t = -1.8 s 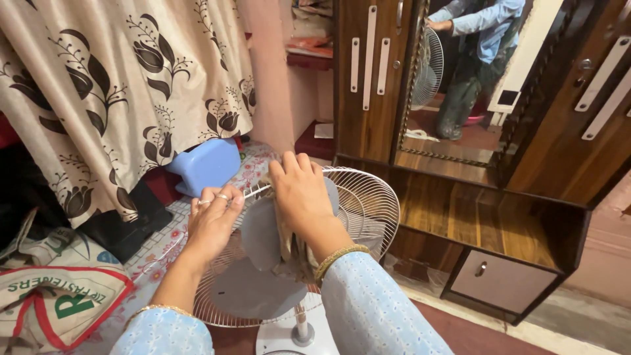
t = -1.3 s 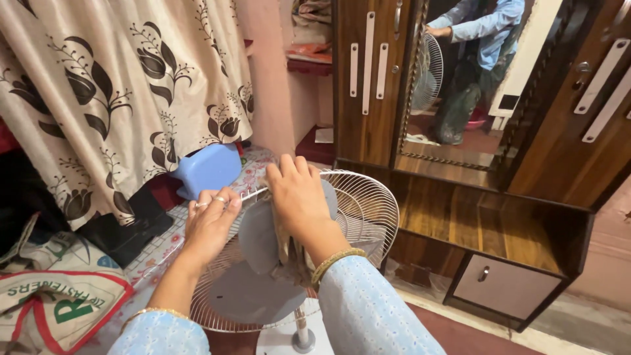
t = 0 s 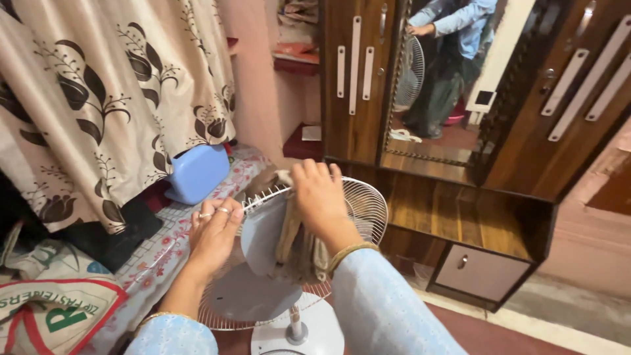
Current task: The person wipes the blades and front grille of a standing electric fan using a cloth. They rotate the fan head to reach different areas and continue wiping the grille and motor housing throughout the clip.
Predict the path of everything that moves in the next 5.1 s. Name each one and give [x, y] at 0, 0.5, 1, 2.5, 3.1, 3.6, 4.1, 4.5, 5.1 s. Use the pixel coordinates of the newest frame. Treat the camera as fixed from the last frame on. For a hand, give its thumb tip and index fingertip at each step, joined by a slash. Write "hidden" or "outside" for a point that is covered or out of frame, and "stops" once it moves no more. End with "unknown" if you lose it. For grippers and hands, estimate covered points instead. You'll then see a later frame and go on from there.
white standing electric fan: [281, 256] [278, 254] [286, 265] [299, 261] [303, 246] [299, 243] [303, 242] [307, 246] [298, 239]
beige cleaning cloth: [296, 242] [306, 238] [282, 222] [313, 241] [339, 240] [364, 225] [342, 239] [354, 201] [310, 220]
left hand: [240, 210]/[241, 209] [247, 209]/[247, 207] [248, 215]/[246, 202] [250, 213]/[246, 197] [313, 187]/[287, 190] [309, 185]/[288, 184] [305, 185]/[290, 184] [300, 180]/[288, 190] [301, 182]/[286, 190]
right hand: [303, 188]/[297, 171] [305, 192]/[307, 172] [258, 218]/[258, 201] [314, 192]/[313, 175] [353, 186]/[354, 172] [313, 197]/[314, 174] [366, 190]/[366, 174] [352, 192]/[363, 170] [312, 189]/[313, 167]

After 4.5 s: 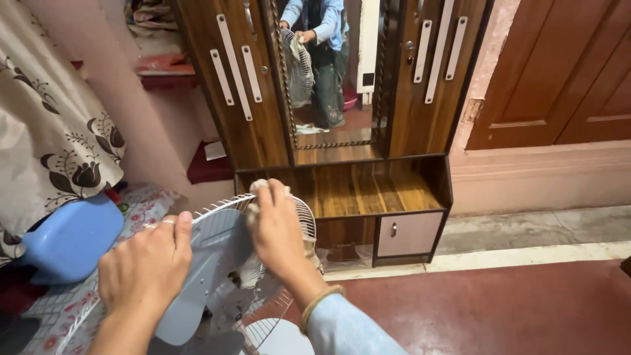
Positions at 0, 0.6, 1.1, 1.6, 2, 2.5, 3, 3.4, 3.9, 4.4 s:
white standing electric fan: [217, 291] [202, 289] [208, 294] [198, 301] [208, 297] [203, 291] [200, 286] [198, 289] [207, 292] [199, 292]
beige cleaning cloth: [256, 222] [207, 264] [262, 264] [247, 269] [225, 301] [233, 293] [230, 290] [238, 290] [237, 322] [226, 285]
left hand: [183, 218]/[175, 232] [184, 221]/[170, 234] [203, 228]/[177, 225] [198, 221]/[176, 225] [199, 229]/[182, 222] [188, 285]/[189, 240] [207, 319]/[204, 267] [176, 334]/[204, 268] [181, 283]/[179, 238] [145, 278]/[169, 232]
right hand: [252, 212]/[257, 184] [199, 227]/[192, 200] [280, 215]/[272, 194] [254, 245]/[258, 245] [160, 327]/[207, 285] [199, 323]/[225, 286] [210, 311]/[222, 282] [234, 327]/[230, 306] [238, 318]/[253, 288] [191, 305]/[223, 265]

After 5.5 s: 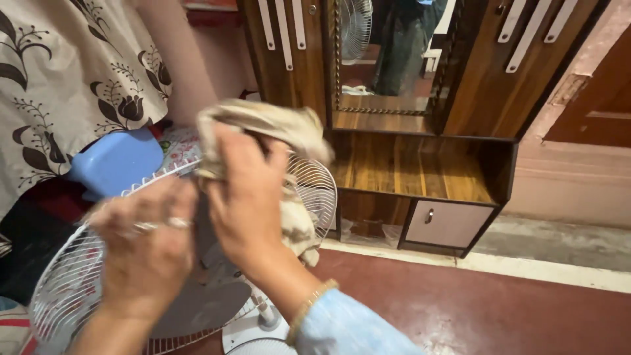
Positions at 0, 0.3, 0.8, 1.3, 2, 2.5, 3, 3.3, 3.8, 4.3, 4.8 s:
white standing electric fan: [202, 258] [205, 252] [233, 249] [242, 253] [212, 247] [198, 246] [206, 245] [212, 241] [232, 244] [210, 237] [182, 219]
beige cleaning cloth: [276, 158] [217, 184] [281, 208] [307, 220] [230, 214] [244, 198] [247, 206] [250, 219] [286, 218] [263, 232] [213, 245]
left hand: [187, 213]/[189, 176] [156, 181]/[149, 171] [164, 187]/[168, 175] [171, 184]/[169, 174] [178, 187]/[162, 166] [190, 164]/[161, 159] [176, 148]/[153, 156] [182, 146]/[166, 149] [156, 157]/[57, 184] [156, 156]/[63, 161] [128, 162]/[68, 147]
right hand: [213, 174]/[213, 129] [203, 167]/[182, 141] [293, 166]/[286, 145] [320, 181]/[327, 158] [210, 162]/[198, 152] [245, 149]/[234, 130] [255, 159]/[247, 140] [265, 173]/[255, 153] [308, 174]/[301, 146] [292, 201]/[287, 182] [230, 253]/[230, 221]

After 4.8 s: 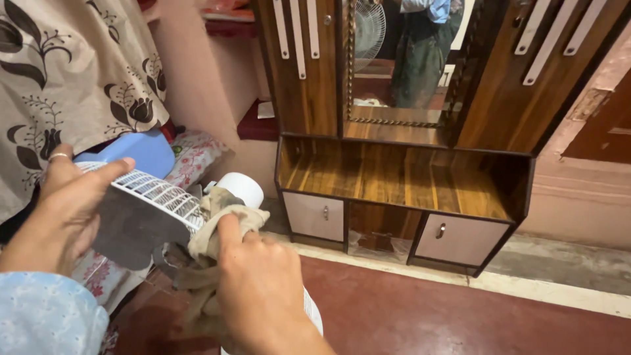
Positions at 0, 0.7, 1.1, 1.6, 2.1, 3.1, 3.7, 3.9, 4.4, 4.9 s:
white standing electric fan: [182, 227] [183, 239] [178, 237] [167, 234] [164, 253] [117, 282] [125, 269] [113, 271] [110, 276] [119, 275]
beige cleaning cloth: [212, 258] [235, 285] [229, 293] [248, 233] [196, 248] [137, 203] [174, 263] [170, 262] [181, 269] [193, 283]
left hand: [131, 163]/[71, 146] [171, 187]/[71, 167] [164, 197]/[76, 166] [145, 199]/[48, 178] [131, 200]/[43, 174] [58, 224]/outside [81, 228]/[17, 257] [72, 231]/[9, 255] [53, 247]/[0, 267] [51, 257]/outside
right hand: [230, 268]/[232, 233] [230, 280]/[246, 237] [240, 282]/[236, 246] [243, 159]/[240, 139] [153, 221]/[149, 203] [155, 242]/[146, 196] [146, 228]/[150, 215] [138, 230]/[151, 211] [141, 229]/[163, 209] [161, 232]/[185, 222]

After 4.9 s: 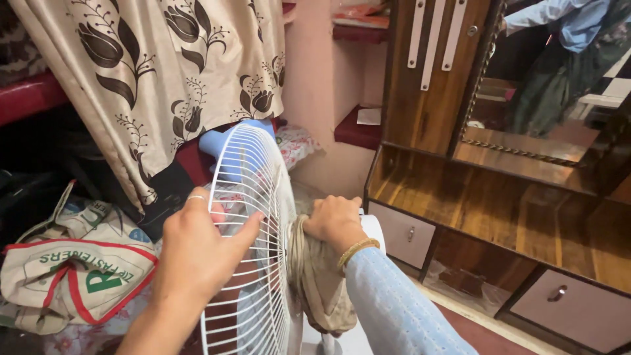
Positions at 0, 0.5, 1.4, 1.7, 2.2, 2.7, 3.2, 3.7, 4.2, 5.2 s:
white standing electric fan: [276, 247] [290, 241] [299, 243] [299, 247] [287, 237] [288, 244] [279, 238] [277, 235] [281, 239] [286, 241]
beige cleaning cloth: [317, 274] [332, 272] [329, 285] [339, 285] [319, 289] [326, 292] [304, 241] [294, 267] [301, 277] [331, 263]
left hand: [256, 217]/[215, 208] [265, 198]/[223, 183] [257, 195]/[218, 179] [267, 273]/[176, 247] [229, 265]/[145, 227] [254, 252]/[215, 166] [250, 251]/[230, 164] [242, 247]/[227, 159] [245, 248]/[228, 162] [248, 245]/[233, 163]
right hand: [303, 219]/[320, 214] [332, 221]/[346, 215] [345, 244]/[362, 233] [352, 269]/[368, 241] [327, 274]/[346, 249] [328, 282]/[326, 243] [275, 215]/[314, 171] [303, 247]/[301, 222] [294, 285]/[280, 273] [313, 331]/[301, 290]

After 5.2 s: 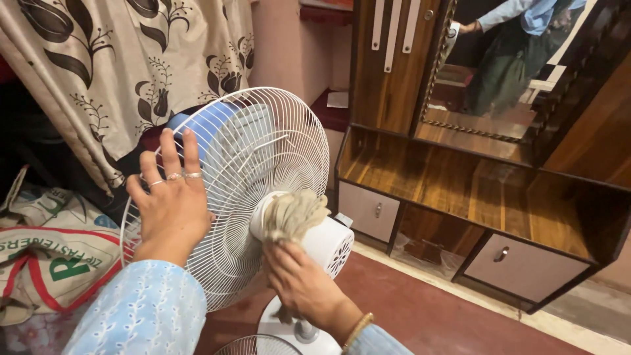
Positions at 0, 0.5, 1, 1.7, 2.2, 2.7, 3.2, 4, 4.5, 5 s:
white standing electric fan: [246, 207] [246, 204] [249, 205] [246, 204] [252, 209] [246, 211] [233, 201] [243, 194] [234, 199] [237, 204]
beige cleaning cloth: [291, 225] [295, 258] [337, 252] [351, 244] [347, 243] [315, 187] [302, 242] [207, 185] [219, 192] [229, 151]
left hand: [210, 214]/[186, 133] [190, 201]/[186, 135] [296, 236]/[266, 224] [277, 215]/[277, 215] [314, 254]/[309, 242] [293, 288]/[281, 257] [196, 145]/[167, 109] [170, 147]/[168, 146] [163, 139]/[162, 154] [189, 147]/[164, 158]
right hand: [277, 287]/[264, 251] [319, 238]/[310, 205] [364, 207]/[363, 197] [365, 204]/[364, 194] [361, 208]/[360, 195] [340, 144]/[347, 134] [262, 256]/[256, 205] [192, 124]/[192, 103] [219, 205]/[236, 167] [217, 155]/[243, 126]

